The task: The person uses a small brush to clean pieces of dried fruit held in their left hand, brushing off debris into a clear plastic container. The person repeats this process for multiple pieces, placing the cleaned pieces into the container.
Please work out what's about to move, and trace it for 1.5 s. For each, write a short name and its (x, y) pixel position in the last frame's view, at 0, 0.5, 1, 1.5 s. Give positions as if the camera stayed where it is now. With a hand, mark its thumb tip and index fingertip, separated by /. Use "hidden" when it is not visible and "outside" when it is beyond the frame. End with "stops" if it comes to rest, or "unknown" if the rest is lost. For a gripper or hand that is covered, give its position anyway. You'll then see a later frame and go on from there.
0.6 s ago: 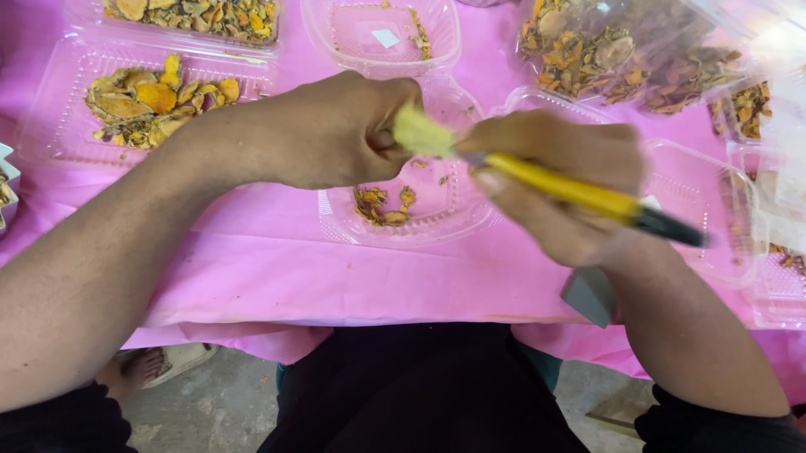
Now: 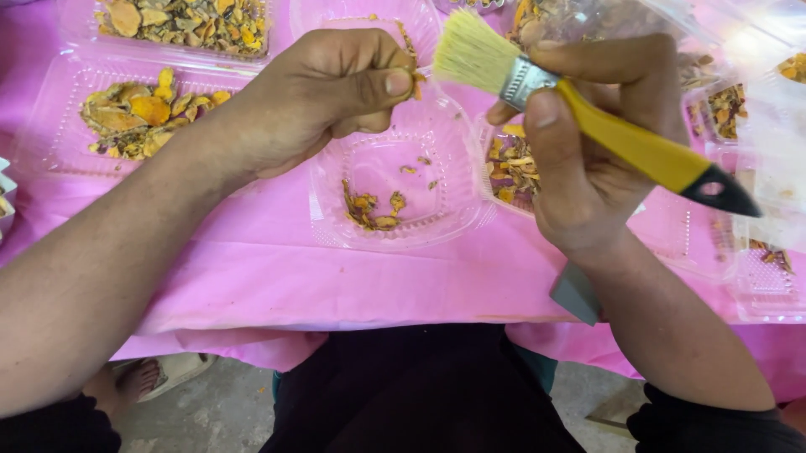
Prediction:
yellow-handled brush: (598, 120) (674, 29) (534, 126) (535, 137)
clear plastic clamshell container with scraps: (397, 164) (397, 164) (338, 157) (333, 157)
small dried fruit piece: (417, 84) (420, 111) (423, 136) (423, 136)
left hand: (406, 80)/(395, 96) (535, 78)/(505, 86) (404, 112)/(398, 115) (319, 63)/(299, 64)
right hand: (547, 91)/(552, 64) (708, 33)/(701, 66) (473, 125)/(454, 110) (468, 115)/(461, 101)

